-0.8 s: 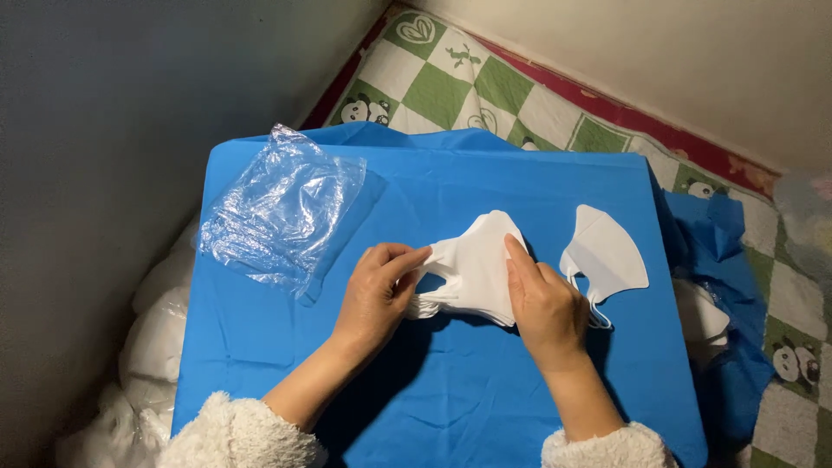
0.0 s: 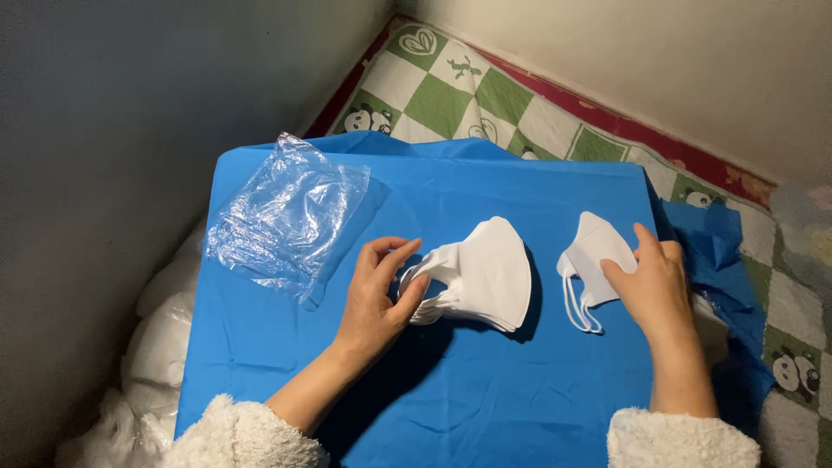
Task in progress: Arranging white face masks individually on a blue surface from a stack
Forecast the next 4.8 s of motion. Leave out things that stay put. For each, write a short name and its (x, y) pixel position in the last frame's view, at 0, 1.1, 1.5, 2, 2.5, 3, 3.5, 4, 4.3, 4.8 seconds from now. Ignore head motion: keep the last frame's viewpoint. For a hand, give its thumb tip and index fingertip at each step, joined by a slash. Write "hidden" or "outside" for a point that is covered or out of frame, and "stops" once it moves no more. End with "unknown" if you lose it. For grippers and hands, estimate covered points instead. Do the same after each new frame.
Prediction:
stack of white face masks: (484, 276) (484, 276) (484, 276) (481, 276) (498, 279) (485, 288) (482, 297) (476, 288) (458, 314) (458, 320)
white folded face mask: (598, 257) (515, 272) (495, 268) hidden hidden hidden hidden hidden hidden hidden
left hand: (423, 278)/(419, 243) (425, 277)/(428, 242) (431, 273)/(429, 238) (490, 270)/(454, 238) (468, 283)/(467, 276) (449, 292)/(465, 258) (463, 301)/(471, 278) (466, 297)/(461, 266) (406, 358)/(426, 299) (338, 323)/(335, 276)
right hand: (606, 263)/(640, 223) (550, 276)/(578, 232) (526, 270)/(544, 239) (498, 280)/(534, 239) (482, 302)/(546, 238) (485, 306)/(507, 256) (483, 306)/(504, 259) (478, 323)/(492, 276) (493, 316)/(491, 276) (480, 322)/(490, 268)

